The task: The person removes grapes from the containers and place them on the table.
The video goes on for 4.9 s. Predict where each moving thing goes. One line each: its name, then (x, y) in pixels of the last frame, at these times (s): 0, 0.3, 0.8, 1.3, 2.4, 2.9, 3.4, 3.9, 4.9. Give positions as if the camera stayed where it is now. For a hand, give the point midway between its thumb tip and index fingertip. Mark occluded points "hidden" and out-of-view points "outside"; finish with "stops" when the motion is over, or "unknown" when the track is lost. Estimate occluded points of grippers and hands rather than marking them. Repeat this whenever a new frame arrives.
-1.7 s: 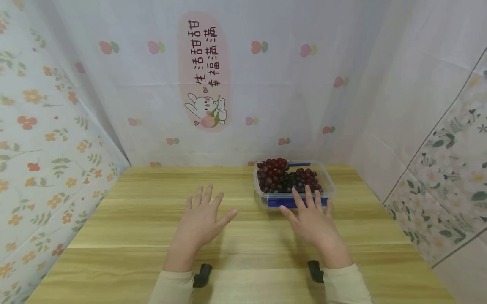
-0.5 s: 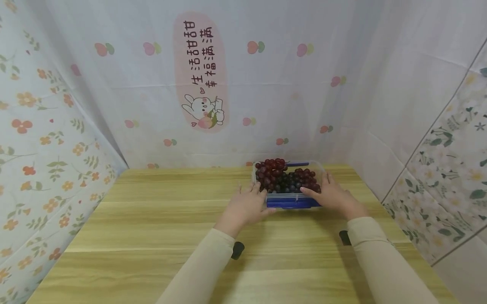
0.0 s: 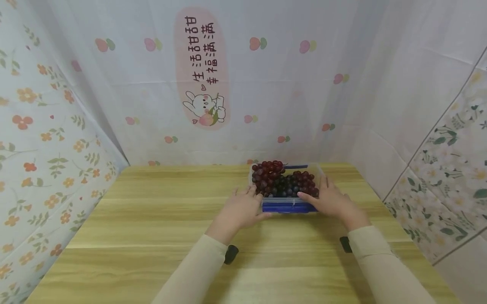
clear plastic container with blue clips: (288, 189) (284, 198) (278, 208) (279, 207) (288, 206) stops
red grape bunch: (268, 171) (263, 178) (258, 188) (265, 187) (275, 185) (264, 183) (244, 164) (206, 156) (151, 177)
loose dark red grape bunch: (263, 187) (258, 197) (254, 209) (253, 214) (262, 207) (261, 198) stops
black grape bunch: (283, 187) (280, 196) (274, 208) (275, 208) (286, 205) stops
compact red grape bunch: (304, 183) (302, 192) (297, 202) (297, 201) (308, 200) stops
left hand: (270, 206) (262, 217) (253, 218) (270, 189) (275, 184) (269, 166) (252, 139) (214, 133) (153, 159)
right hand: (315, 185) (312, 194) (306, 201) (309, 201) (320, 202) stops

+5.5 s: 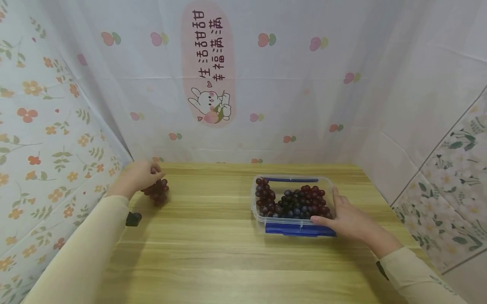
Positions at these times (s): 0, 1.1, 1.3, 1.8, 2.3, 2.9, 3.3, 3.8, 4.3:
red grape bunch: (157, 189) (155, 191) (155, 187) (154, 184) (142, 187) stops
left hand: (164, 175) (159, 193) (160, 188) (162, 182) (192, 170) (244, 175) (270, 180) (272, 189) (266, 193)

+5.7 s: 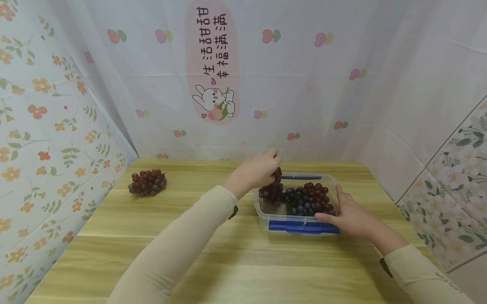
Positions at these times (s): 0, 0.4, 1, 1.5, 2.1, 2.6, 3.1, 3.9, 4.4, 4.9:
loose dark red grape bunch: (272, 187) (272, 178) (261, 164) (244, 156) (228, 167) (225, 175) (225, 178) (224, 175) (224, 178) (224, 181)
left hand: (280, 170) (278, 162) (268, 144) (251, 135) (231, 149) (229, 158) (227, 169) (230, 172) (225, 172) (223, 173)

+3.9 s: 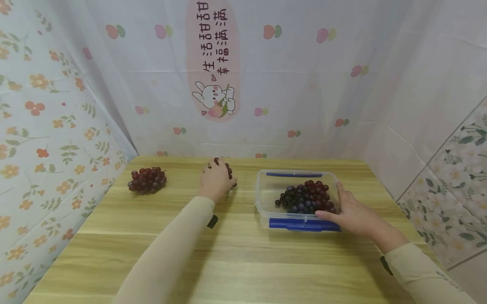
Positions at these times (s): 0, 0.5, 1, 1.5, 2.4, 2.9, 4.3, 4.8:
loose dark red grape bunch: (224, 173) (225, 176) (224, 179) (225, 176) (222, 176) (226, 177) (214, 185) (214, 185)
left hand: (230, 170) (225, 169) (224, 170) (219, 173) (236, 170) (235, 179) (305, 194) (306, 196)

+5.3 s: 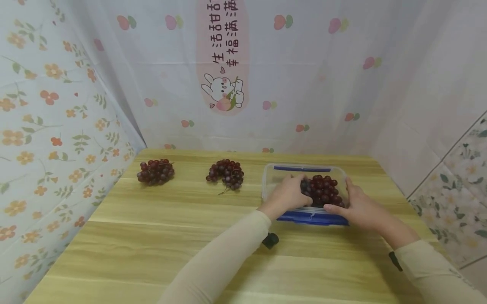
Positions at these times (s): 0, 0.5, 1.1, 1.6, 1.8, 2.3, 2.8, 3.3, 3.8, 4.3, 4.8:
black grape bunch: (306, 188) (304, 186) (304, 185) (302, 177) (293, 172) (243, 159) (173, 168) (131, 201) (133, 217) (137, 218) (138, 216)
left hand: (313, 189) (312, 185) (315, 182) (313, 171) (303, 162) (251, 149) (176, 156) (134, 189) (137, 213) (143, 213) (146, 210)

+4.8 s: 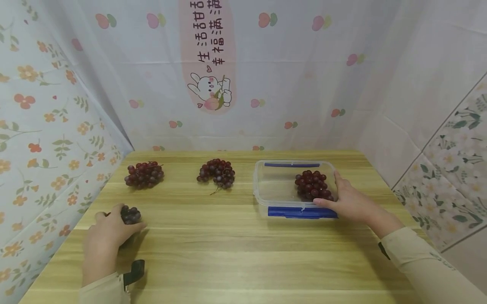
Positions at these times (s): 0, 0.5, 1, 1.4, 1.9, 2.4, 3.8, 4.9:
black grape bunch: (127, 221) (131, 217) (118, 227) stops
compact red grape bunch: (312, 186) (312, 186) (312, 186) (312, 186) (312, 186) (312, 186) (314, 192) (299, 192)
left hand: (135, 214) (135, 203) (164, 182) (208, 173) (270, 170) (307, 175) (321, 194) (300, 190)

